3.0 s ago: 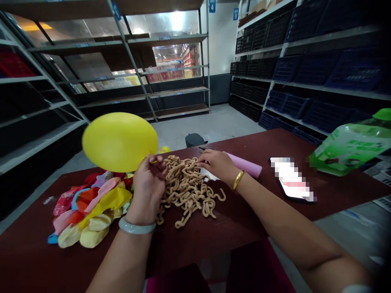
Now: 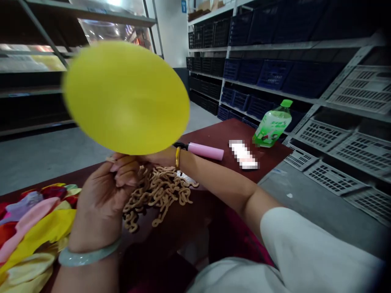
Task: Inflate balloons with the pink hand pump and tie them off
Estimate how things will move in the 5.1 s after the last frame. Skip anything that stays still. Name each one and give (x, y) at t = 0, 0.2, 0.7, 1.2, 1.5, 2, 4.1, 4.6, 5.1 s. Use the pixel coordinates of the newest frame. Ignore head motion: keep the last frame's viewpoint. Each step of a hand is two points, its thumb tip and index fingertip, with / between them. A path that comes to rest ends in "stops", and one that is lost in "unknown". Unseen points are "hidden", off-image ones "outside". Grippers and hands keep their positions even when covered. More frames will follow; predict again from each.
yellow inflated balloon: (126, 98) (60, 104) (121, 116) (125, 121) (121, 129) (114, 118) (110, 122) (105, 133) (129, 133)
tan plastic hook: hidden hidden (132, 161) (142, 166) (142, 164) (142, 158) stops
left hand: (120, 159)/(112, 161) (133, 160)/(126, 162) (138, 158)/(140, 158) (138, 160)/(143, 163) (138, 162)/(142, 167) (139, 159)/(145, 162) (136, 159)/(142, 163) unknown

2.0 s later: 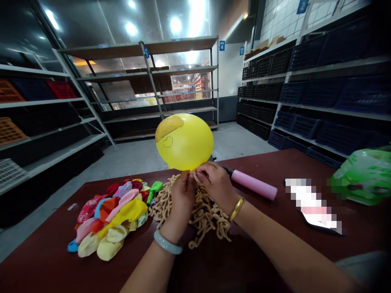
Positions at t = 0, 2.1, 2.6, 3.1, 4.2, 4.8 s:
yellow inflated balloon: (185, 142) (181, 143) (189, 149) (194, 152) (189, 143) (199, 145)
right hand: (199, 172)/(197, 174) (197, 173)/(197, 173) (205, 165)/(201, 164) (195, 173)/(198, 178) (200, 169)/(201, 171) (196, 174)/(197, 175)

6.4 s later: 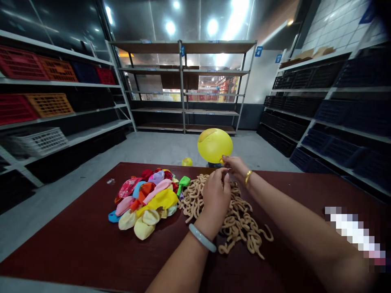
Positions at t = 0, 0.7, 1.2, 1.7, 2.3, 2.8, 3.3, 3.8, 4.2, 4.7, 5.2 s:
yellow inflated balloon: (215, 146) (193, 161) (193, 161) (193, 161) hidden hidden hidden hidden hidden hidden hidden
green balloon: (183, 184) (183, 185) (205, 165) (234, 168) (200, 168) (206, 170) (212, 172) (208, 168) (212, 169) (208, 169) (213, 173)
pink hand pump: (299, 200) (299, 200) (299, 200) (299, 200) (266, 181) (261, 193) (261, 193) (264, 193) (270, 195) (270, 196) (279, 198)
left hand: (226, 176)/(227, 170) (222, 174)/(225, 170) (191, 163)/(199, 161) (236, 177)/(237, 179) (200, 166)/(203, 164) (207, 166)/(212, 166) (227, 171)/(226, 171) (221, 168)/(222, 165) (228, 171)/(225, 172) (227, 171)/(228, 171) (230, 173)/(231, 174)
right hand: (220, 155)/(222, 160) (204, 173)/(201, 172) (211, 160)/(209, 154) (239, 164)/(233, 159) (260, 192)/(259, 178) (251, 201)/(248, 184) (251, 201)/(248, 184) (251, 202)/(246, 184) (254, 206)/(247, 189) (254, 207)/(247, 192) (251, 208)/(243, 188)

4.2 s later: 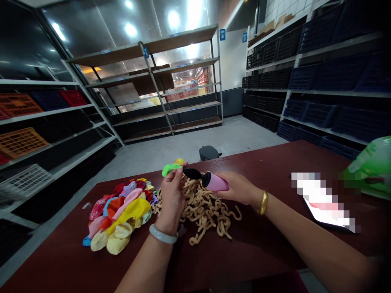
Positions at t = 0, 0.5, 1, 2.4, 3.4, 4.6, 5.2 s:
green balloon: (170, 170) (166, 171) (170, 174) (138, 168) (134, 169) (114, 172) (164, 166)
pink hand pump: (215, 182) (214, 184) (213, 186) (193, 188) (196, 191) (204, 192) (206, 188)
left hand: (182, 169)/(182, 169) (179, 169)/(185, 168) (181, 171)/(185, 171) (159, 167)/(166, 171) (160, 169)/(165, 172) (149, 169)/(152, 173) (173, 169)/(180, 171)
right hand: (215, 194)/(210, 180) (214, 196)/(209, 182) (212, 197)/(205, 180) (207, 204)/(199, 176) (209, 203)/(199, 180) (221, 200)/(209, 183) (219, 197)/(206, 177)

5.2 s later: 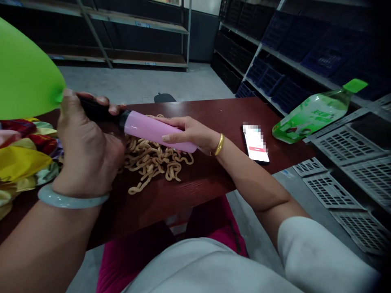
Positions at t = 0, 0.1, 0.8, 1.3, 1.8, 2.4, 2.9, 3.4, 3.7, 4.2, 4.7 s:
green balloon: (26, 73) (21, 75) outside hidden outside hidden hidden hidden hidden outside hidden
pink hand pump: (144, 128) (142, 127) (156, 130) (149, 132) (157, 130) (147, 132) (160, 130) (136, 135) (149, 135) (147, 136) (159, 134)
left hand: (68, 89)/(89, 97) (69, 91)/(85, 98) (5, 79)/(27, 90) outside/(13, 84) (4, 73)/(31, 89) outside outside/(3, 85) (4, 67)/(33, 89) unknown
right hand: (165, 142)/(149, 118) (163, 142)/(148, 119) (172, 139)/(158, 122) (167, 143)/(152, 124) (175, 139)/(159, 123) (168, 143)/(152, 126) (178, 140)/(161, 125) (158, 149)/(142, 126) (178, 149)/(156, 135) (163, 147)/(148, 131) (184, 142)/(165, 132)

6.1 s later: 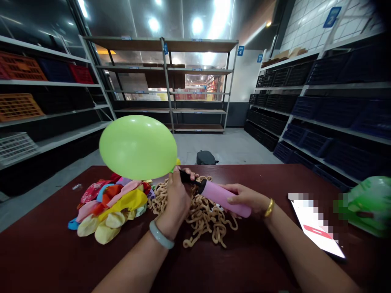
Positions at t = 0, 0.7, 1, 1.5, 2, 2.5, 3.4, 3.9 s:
green balloon: (138, 147) (91, 154) (130, 151) (112, 148) (154, 159) (148, 156) (135, 150) (150, 149)
pink hand pump: (216, 194) (218, 198) (215, 195) (213, 197) (215, 192) (208, 192) (214, 194) (222, 199)
left hand: (178, 166)/(181, 170) (146, 159)/(148, 163) (173, 165)/(176, 169) (159, 162)/(162, 167) (174, 165)/(176, 169) unknown
right hand: (228, 202)/(213, 187) (234, 205)/(217, 192) (227, 203)/(213, 189) (227, 205)/(211, 190) (232, 203)/(216, 186) (224, 204)/(210, 187) (224, 206)/(211, 184) (219, 213)/(208, 182)

